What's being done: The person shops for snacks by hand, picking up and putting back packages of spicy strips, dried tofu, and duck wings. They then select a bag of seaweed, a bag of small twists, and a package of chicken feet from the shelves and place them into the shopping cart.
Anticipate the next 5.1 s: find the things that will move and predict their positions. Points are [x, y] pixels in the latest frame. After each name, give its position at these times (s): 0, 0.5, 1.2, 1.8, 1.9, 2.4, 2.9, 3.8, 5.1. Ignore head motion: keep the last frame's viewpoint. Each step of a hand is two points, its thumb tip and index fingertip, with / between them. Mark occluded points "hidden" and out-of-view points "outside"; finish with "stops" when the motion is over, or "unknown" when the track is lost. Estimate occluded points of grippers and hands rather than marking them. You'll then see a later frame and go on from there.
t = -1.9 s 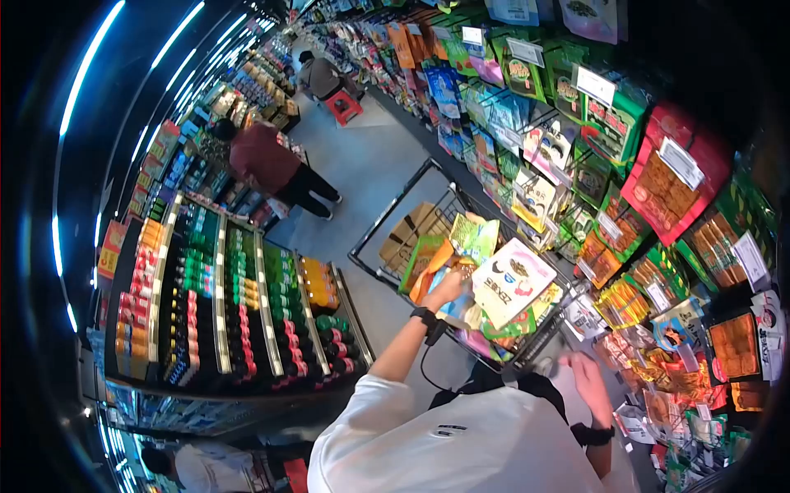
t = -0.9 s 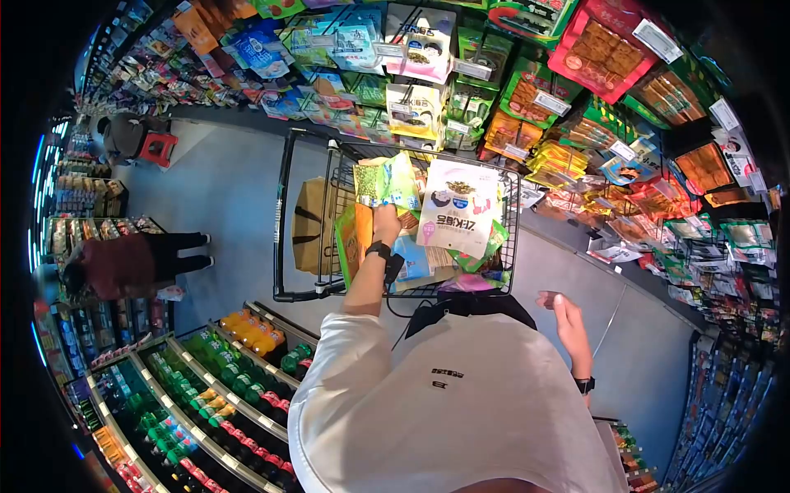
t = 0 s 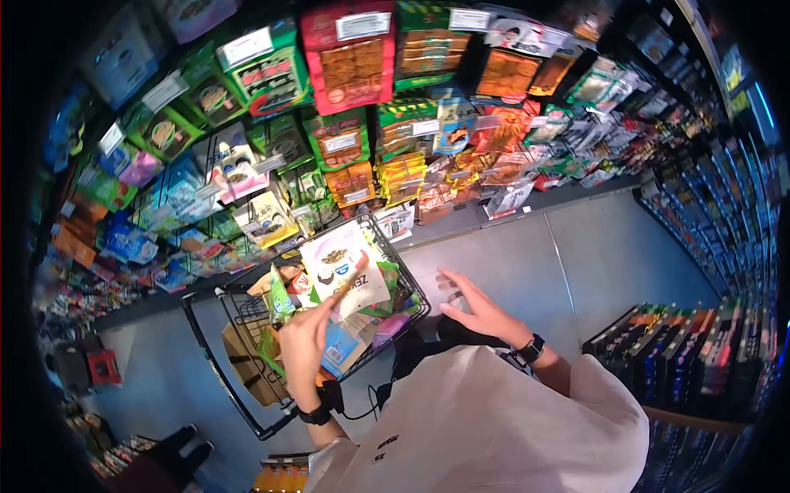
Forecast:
yellow and white spicy strip package: [342, 291] [526, 316] [603, 246] [597, 168] [595, 149] [583, 91] [583, 80] [565, 74] [558, 74]
left hand: [325, 316]/[330, 298] [512, 316]/[519, 283] [605, 235]/[601, 222] [596, 152]/[595, 146] [590, 142]/[586, 133] [579, 83]/[571, 79] [578, 73]/[569, 62] [560, 62]/[553, 60] [520, 200]/[506, 200]
right hand: [444, 305]/[441, 271] [539, 317]/[536, 314] [613, 281]/[618, 265] [606, 174]/[601, 163] [606, 153]/[603, 145] [595, 93]/[596, 87] [593, 79]/[592, 73] [576, 81]/[573, 77] [533, 157]/[528, 160]

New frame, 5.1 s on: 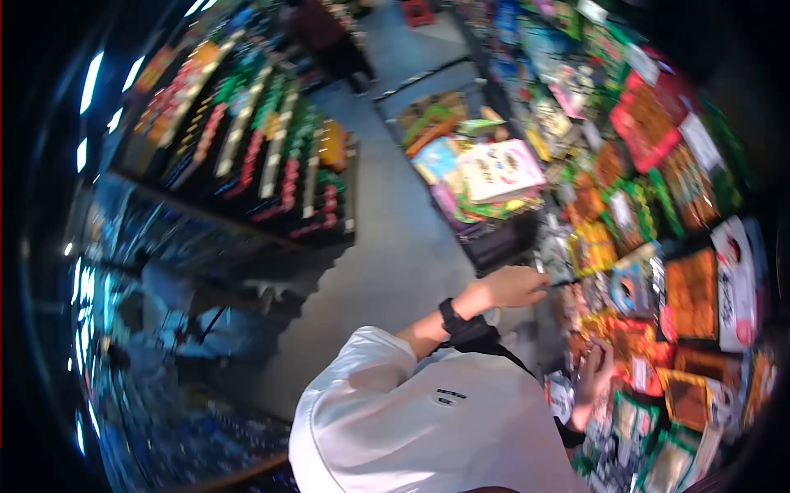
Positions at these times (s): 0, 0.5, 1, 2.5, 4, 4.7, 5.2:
white and pink ZEK seaweed bag: [500, 170] [500, 170] [503, 166] [484, 118] [484, 118] hidden hidden
yellow snack pouch with food pictures: hidden hidden hidden [517, 186] [508, 254] outside outside
green-edged snack package: hidden hidden hidden [495, 170] [457, 210] hidden hidden
left hand: [541, 295]/[544, 286] [457, 201]/[458, 195] [494, 198]/[494, 161] [487, 205]/[510, 185] [484, 262]/[521, 255] [397, 479]/[369, 490] outside
right hand: [596, 348]/[592, 342] [526, 273]/[523, 270] [520, 243]/[517, 241] [521, 261]/[521, 256] [434, 374]/[440, 367] [397, 491]/outside outside

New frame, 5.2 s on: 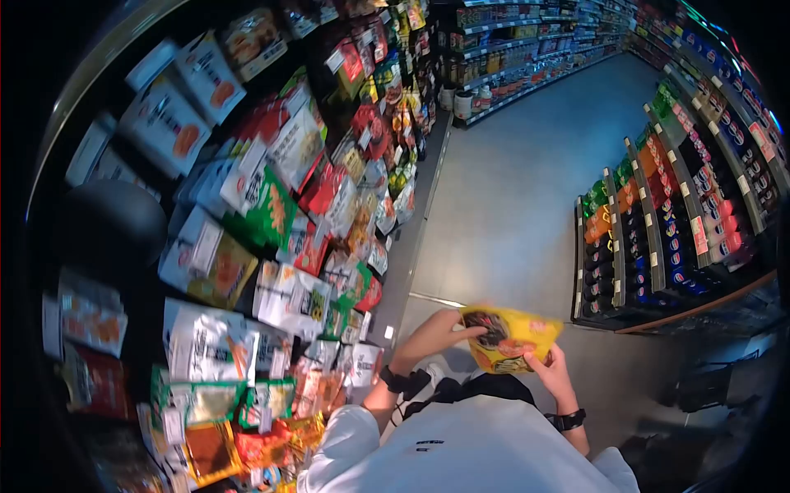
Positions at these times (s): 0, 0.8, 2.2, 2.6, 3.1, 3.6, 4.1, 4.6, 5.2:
yellow snack pouch with food pictures: [510, 339] [522, 146] [479, 39] [484, 36] [487, 40] [493, 45] [507, 52] [494, 63] [423, 90]
left hand: [484, 331]/[487, 309] [513, 137]/[510, 141] [470, 35]/[469, 39] [479, 34]/[477, 38] [482, 41]/[482, 41] [499, 44]/[493, 44] [515, 52]/[509, 52] [496, 64]/[491, 69] [410, 96]/[408, 100]
right hand: [526, 356]/[530, 338] [537, 152]/[531, 150] [513, 56]/[509, 58] [501, 46]/[495, 43] [490, 44]/[488, 47] [491, 48]/[489, 50] [501, 53]/[498, 56] [484, 59]/[482, 66] [409, 79]/[409, 88]

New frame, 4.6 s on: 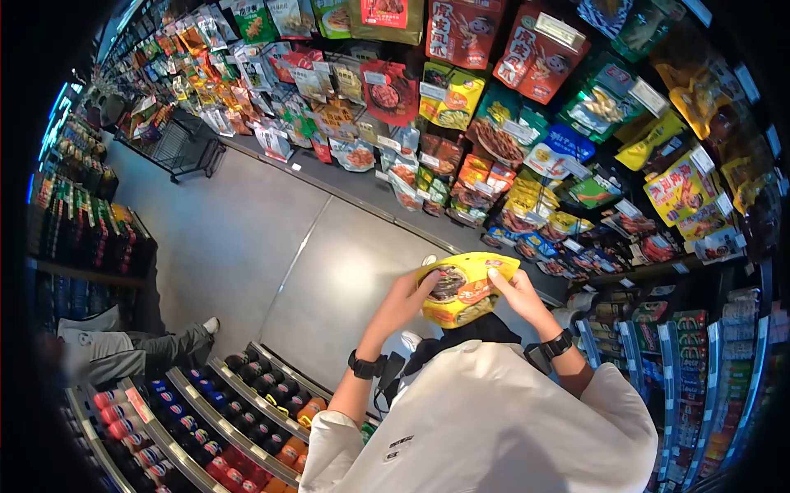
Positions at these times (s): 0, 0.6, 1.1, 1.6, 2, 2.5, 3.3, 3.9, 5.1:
yellow snack pouch with food pictures: [464, 287] [444, 152] [436, 115] [438, 116] [449, 97] [442, 94] [442, 94] hidden hidden
left hand: [437, 277]/[440, 270] [422, 126]/[427, 131] [414, 93]/[420, 98] [418, 93]/[423, 100] [379, 119]/[384, 125] [314, 140]/[323, 147] [232, 140]/[238, 142] [176, 115]/[180, 117] [137, 116]/[138, 117]
right hand: [491, 272]/[481, 269] [469, 131]/[459, 136] [460, 102]/[452, 109] [462, 103]/[453, 109] [466, 93]/[458, 100] [467, 131]/[474, 131] [309, 138]/[309, 143] [217, 91]/[217, 96] [152, 92]/[152, 94]

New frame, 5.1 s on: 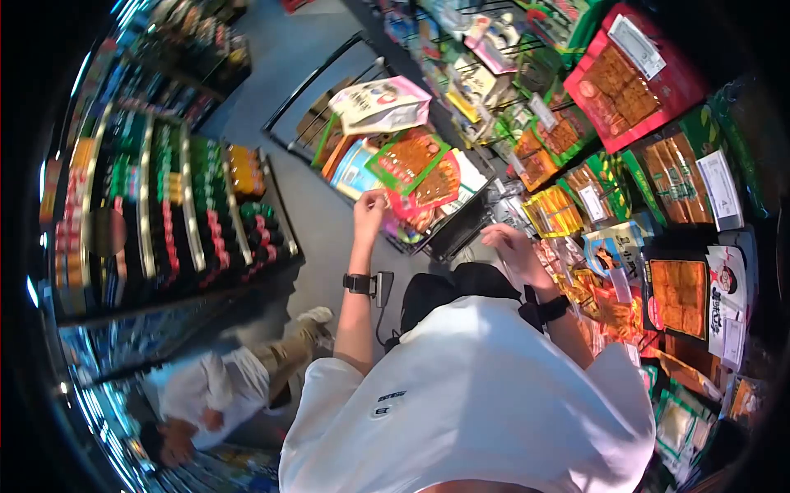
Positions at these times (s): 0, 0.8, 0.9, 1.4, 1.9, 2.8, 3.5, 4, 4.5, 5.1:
red dried tofu package: [432, 189] [440, 179] [440, 179] [373, 166] [376, 163] [435, 169] [591, 126] [594, 102] [591, 94] [599, 92]
left hand: [381, 194]/[382, 192] [401, 168]/[402, 167] [400, 164]/[402, 163] [369, 126]/[369, 125] [360, 129]/[365, 129] [409, 147]/[418, 142] [410, 149]/[418, 150] [408, 154]/[413, 156] [433, 157]/[435, 159] [428, 158]/[432, 159]
right hand: [493, 236]/[485, 233] [439, 222]/[438, 219] [436, 224]/[435, 219] [371, 201]/[399, 175] [369, 181]/[378, 170] [423, 197]/[462, 175] [579, 161]/[614, 154] [587, 141]/[608, 137] [586, 135]/[602, 135] [592, 131]/[609, 130]

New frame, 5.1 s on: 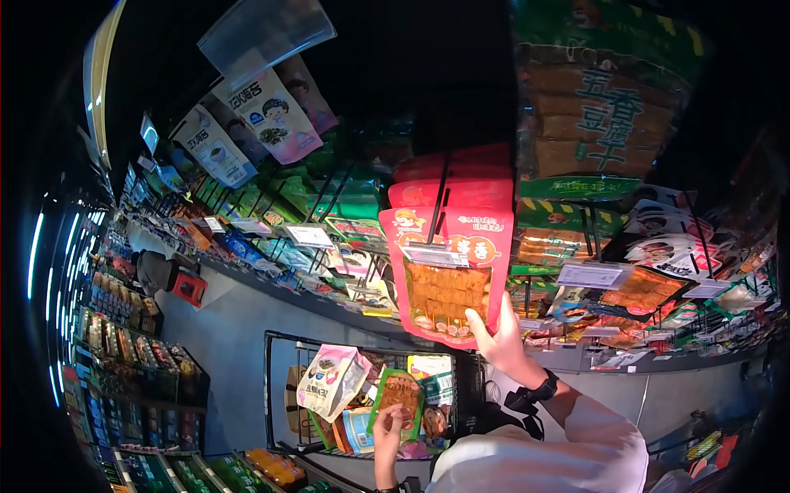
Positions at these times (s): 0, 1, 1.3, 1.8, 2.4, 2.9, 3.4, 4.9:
red dried tofu package: [447, 276] [459, 245] stops
clear bag of brown snacks: hidden hidden hidden hidden [382, 373] [378, 394] [407, 425] outside
left hand: [398, 411]/[401, 406] [367, 403]/[371, 399] [365, 404]/[362, 408] [379, 390]/[377, 383] [390, 391]/[389, 385] [386, 400]/[387, 387] [373, 439]/[376, 433] outside
right hand: [470, 314]/[479, 294] [510, 319]/[518, 294] [530, 360]/[537, 342] [512, 423]/[519, 407] [515, 455]/[526, 442] [471, 436]/[474, 428] [460, 430]/[443, 431] outside

